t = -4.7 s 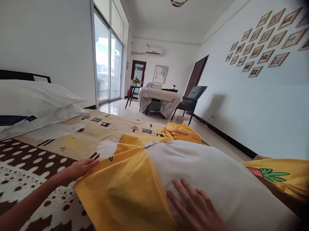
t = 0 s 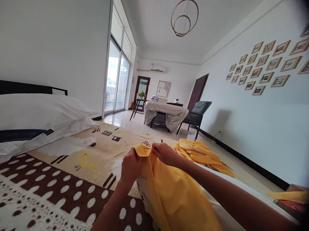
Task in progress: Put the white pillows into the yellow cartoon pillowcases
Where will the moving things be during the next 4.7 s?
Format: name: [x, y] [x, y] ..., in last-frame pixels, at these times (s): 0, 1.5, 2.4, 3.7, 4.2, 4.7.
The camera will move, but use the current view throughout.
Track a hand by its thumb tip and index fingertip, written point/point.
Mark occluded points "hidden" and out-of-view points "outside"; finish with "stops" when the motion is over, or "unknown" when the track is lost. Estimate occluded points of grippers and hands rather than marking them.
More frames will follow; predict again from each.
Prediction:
yellow cartoon pillowcase: [174, 192] [172, 186] [170, 187] [164, 188] [164, 183] [166, 185]
white pillow: [222, 196] [228, 186] [231, 187] [220, 188] [220, 186] [226, 186]
left hand: [142, 153]/[141, 153] [139, 148]/[139, 148] [141, 149]/[136, 150] [137, 149]/[135, 152] [136, 147]/[135, 150] [144, 151]/[139, 159]
right hand: [152, 149]/[154, 154] [141, 148]/[140, 150] [145, 150]/[149, 153] [139, 147]/[137, 147] [144, 141]/[145, 143] [144, 145]/[137, 145]

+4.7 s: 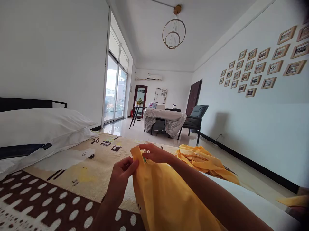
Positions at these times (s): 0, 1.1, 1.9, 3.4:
yellow cartoon pillowcase: [164, 196] [164, 204] [165, 203] [159, 202]
white pillow: [222, 192] [223, 194] [222, 194] [220, 199]
left hand: [140, 161]/[136, 170] [133, 157]/[133, 158] [136, 165]/[132, 172] [136, 163]/[131, 170]
right hand: [142, 155]/[134, 154] [134, 166]/[136, 169] [138, 165]/[141, 167] [146, 169]/[144, 170]

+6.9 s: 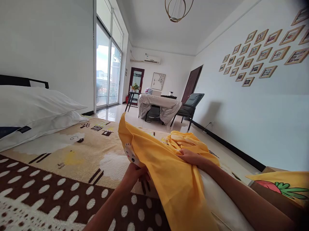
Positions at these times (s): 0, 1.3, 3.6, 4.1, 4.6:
yellow cartoon pillowcase: [167, 176] [151, 182] hidden [129, 201] [155, 136]
white pillow: [217, 202] [220, 212] [215, 215] [215, 215] [270, 174]
left hand: [151, 167]/[148, 175] [128, 163]/[126, 157] unknown
right hand: [173, 157]/[179, 160] [166, 168]/[171, 172] [170, 158]/[168, 155] [164, 154]/[164, 156] [209, 122]/[203, 124]

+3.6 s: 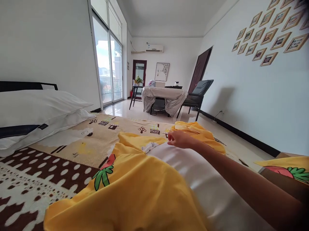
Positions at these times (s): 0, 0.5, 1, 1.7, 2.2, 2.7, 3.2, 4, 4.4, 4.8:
yellow cartoon pillowcase: hidden [134, 182] [150, 124] [161, 149] [154, 167] [152, 160] [163, 165] [161, 169] [160, 169] [155, 167]
white pillow: [208, 189] [208, 189] [261, 152] [242, 180] [238, 177] [239, 175] [245, 175] [246, 172] [256, 174] [256, 173]
right hand: [169, 145]/[168, 142] [165, 143]/[165, 144] [202, 106]/[198, 109] [199, 146]/[185, 140] [148, 141]/[149, 142] [155, 130]/[155, 136] [157, 134]/[157, 140] [163, 134]/[160, 139] [167, 143]/[166, 151] [164, 146]/[161, 149]

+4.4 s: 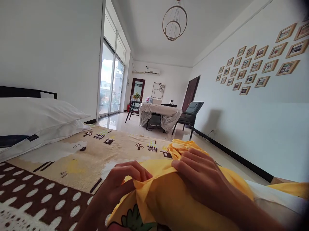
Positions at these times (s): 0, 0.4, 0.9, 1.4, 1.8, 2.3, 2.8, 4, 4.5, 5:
yellow cartoon pillowcase: [174, 199] [168, 196] [160, 191] [165, 194] [164, 191] [165, 178] [164, 188] [168, 192] [171, 188] [180, 187]
white pillow: [263, 205] [263, 204] [249, 202] [248, 200] [246, 201] [243, 196] [240, 198] [240, 200] [241, 198] [267, 191]
left hand: [142, 182]/[143, 190] [146, 177]/[148, 181] [143, 165]/[143, 172] [145, 166]/[145, 167] [139, 162]/[135, 166] [134, 159]/[131, 161] [135, 163]/[132, 166] [136, 167]/[138, 164] [136, 163]/[136, 165] [125, 166]/[123, 169]
right hand: [178, 168]/[176, 177] [176, 172]/[172, 175] [160, 175]/[156, 172] [152, 163]/[153, 168] [154, 155]/[151, 146] [169, 141]/[167, 146] [163, 153]/[154, 147] [152, 154]/[156, 164] [150, 155]/[157, 157] unknown

